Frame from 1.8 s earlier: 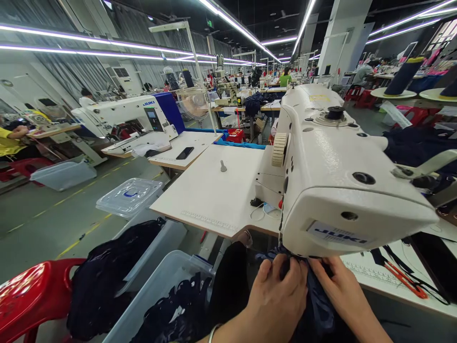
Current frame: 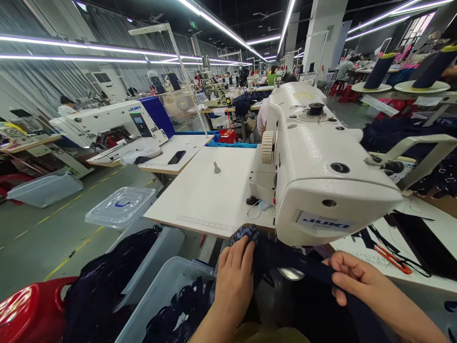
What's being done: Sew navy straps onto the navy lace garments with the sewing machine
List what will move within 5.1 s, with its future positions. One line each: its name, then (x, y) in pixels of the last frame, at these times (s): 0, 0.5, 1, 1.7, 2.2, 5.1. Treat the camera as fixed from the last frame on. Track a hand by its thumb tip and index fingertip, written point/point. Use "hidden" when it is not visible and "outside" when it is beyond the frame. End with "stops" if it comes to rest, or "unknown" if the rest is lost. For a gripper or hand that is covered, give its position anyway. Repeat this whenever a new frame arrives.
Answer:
navy lace garment: (300, 272) (299, 282) (299, 286) (297, 283) (301, 285) (334, 289)
left hand: (240, 262)/(253, 244) (277, 272)/(291, 261) (282, 272)/(291, 262) (284, 271)/(294, 259) (286, 273)/(295, 259) (217, 229)/(219, 231)
right hand: (328, 267)/(337, 278) (304, 253)/(311, 259) (305, 252)/(300, 254) (304, 248)/(302, 261) (304, 248)/(307, 265) (361, 260)/(359, 255)

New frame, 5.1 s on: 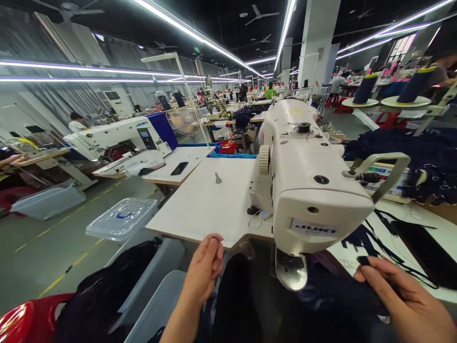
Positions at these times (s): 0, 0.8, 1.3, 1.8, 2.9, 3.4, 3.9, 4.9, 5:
navy lace garment: (336, 300) (300, 319) (305, 322) (301, 324) (286, 304) (286, 303) (289, 299) (300, 297) (303, 305)
left hand: (218, 239)/(221, 241) (289, 295)/(295, 288) (296, 292)/(297, 287) (292, 298)/(292, 302) (307, 326)/(307, 337) (307, 321)/(308, 320) (308, 315)/(303, 321) (293, 283)/(300, 273) (301, 298)/(304, 281)
right hand: (360, 268)/(359, 263) (306, 289)/(293, 276) (310, 284)/(301, 282) (305, 306)/(295, 294) (304, 305)/(299, 310) (309, 308)/(305, 308) (316, 317)/(317, 324) (300, 265)/(303, 262) (299, 262)/(302, 255)

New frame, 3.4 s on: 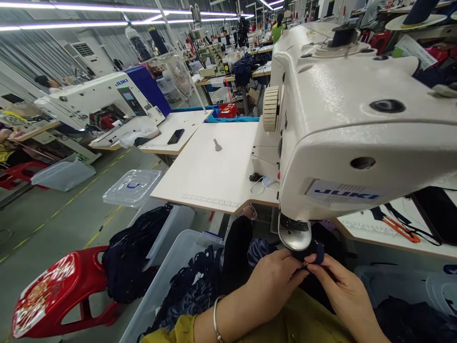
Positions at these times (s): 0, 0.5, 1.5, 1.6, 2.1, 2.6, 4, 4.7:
navy lace garment: (286, 259) (288, 257) (301, 257) (303, 264) (302, 255) (306, 262) (313, 261) (308, 245)
left hand: (305, 274)/(305, 273) (307, 271)/(301, 275) (295, 246)/(302, 237) (302, 259)/(307, 244) (294, 252)/(300, 241) (289, 250)/(301, 241) (303, 246)/(301, 226) (307, 247)/(295, 225)
right hand: (308, 264)/(304, 264) (314, 272)/(315, 278) (302, 228)/(305, 226) (302, 226)/(305, 219) (304, 223)/(304, 215) (301, 222)/(300, 218) (301, 203)/(298, 209) (301, 209)/(293, 211)

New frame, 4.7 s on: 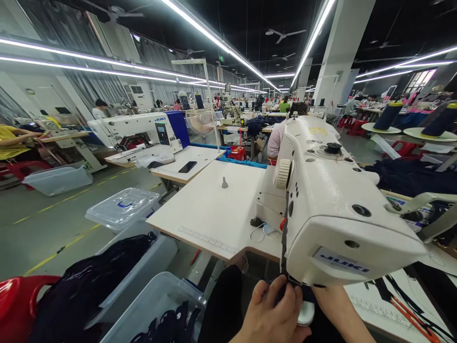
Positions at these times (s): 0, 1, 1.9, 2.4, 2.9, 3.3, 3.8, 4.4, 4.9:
navy lace garment: (314, 319) (326, 335) outside outside outside hidden hidden hidden hidden
navy lace garment: hidden hidden (257, 304) (284, 327) (269, 323) outside outside outside outside
right hand: (304, 269)/(297, 271) outside outside outside outside outside/(308, 324) (319, 297)/(317, 297) (312, 287)/(307, 292) (312, 285)/(309, 295)

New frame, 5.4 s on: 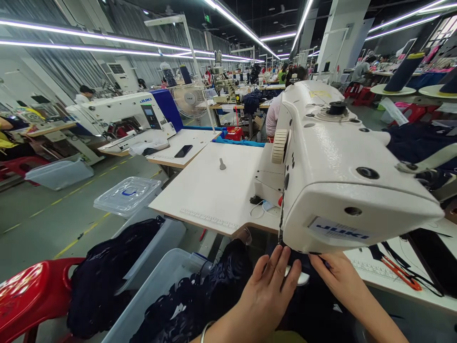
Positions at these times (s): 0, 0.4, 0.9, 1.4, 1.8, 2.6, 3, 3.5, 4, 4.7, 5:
navy lace garment: (311, 307) (310, 306) (311, 305) (308, 305) (305, 302) (304, 294) (300, 301) (306, 301) (305, 301) (314, 286) (312, 290)
narrow navy strap: hidden hidden hidden hidden hidden hidden hidden hidden hidden (354, 226) (363, 227)
left hand: (288, 282)/(298, 263) (288, 281)/(297, 263) (287, 281)/(298, 262) (287, 283)/(295, 261) (288, 285)/(293, 261) (257, 266)/(264, 266) (272, 278)/(288, 268) (287, 288)/(297, 266) (283, 281)/(295, 264) (278, 273)/(299, 259) (285, 276)/(302, 262)
right hand: (309, 252)/(306, 262) (308, 253)/(305, 265) (308, 253)/(307, 267) (306, 255)/(297, 251) (306, 255)/(300, 257) (332, 286)/(327, 288) (303, 260)/(300, 265) (310, 251)/(308, 251) (309, 249)/(306, 252) (353, 227)/(356, 226) (359, 229)/(361, 231)

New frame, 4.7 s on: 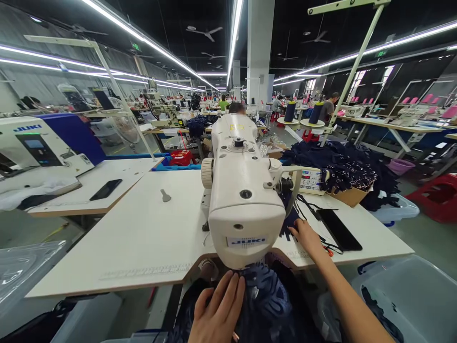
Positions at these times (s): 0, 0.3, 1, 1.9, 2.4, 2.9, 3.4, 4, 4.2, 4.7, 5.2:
navy lace garment: (264, 300) (265, 306) (262, 316) (259, 328) (264, 328) (265, 323) (267, 321) (272, 313) (273, 312) (272, 313) (269, 311)
narrow navy strap: (291, 225) (297, 223) (297, 251) (268, 265) (266, 267) (264, 268) (259, 272) hidden hidden hidden hidden
left hand: (231, 306)/(245, 280) (239, 305)/(251, 280) outside/(252, 287) (252, 317)/(258, 303) (247, 323)/(258, 303) (245, 322)/(257, 299) (254, 313)/(259, 291) (261, 308)/(256, 281) (262, 308)/(256, 281) (262, 305)/(255, 281) (262, 307)/(251, 281)
right hand: (290, 226)/(293, 224) (295, 226)/(297, 227) (301, 260)/(294, 266) (255, 270)/(256, 269) (256, 268)/(257, 266) (256, 269)/(261, 274) (261, 264)/(258, 264) (249, 258)/(248, 256) (247, 252)/(246, 250) (247, 248)/(248, 246) (246, 254)/(244, 249)

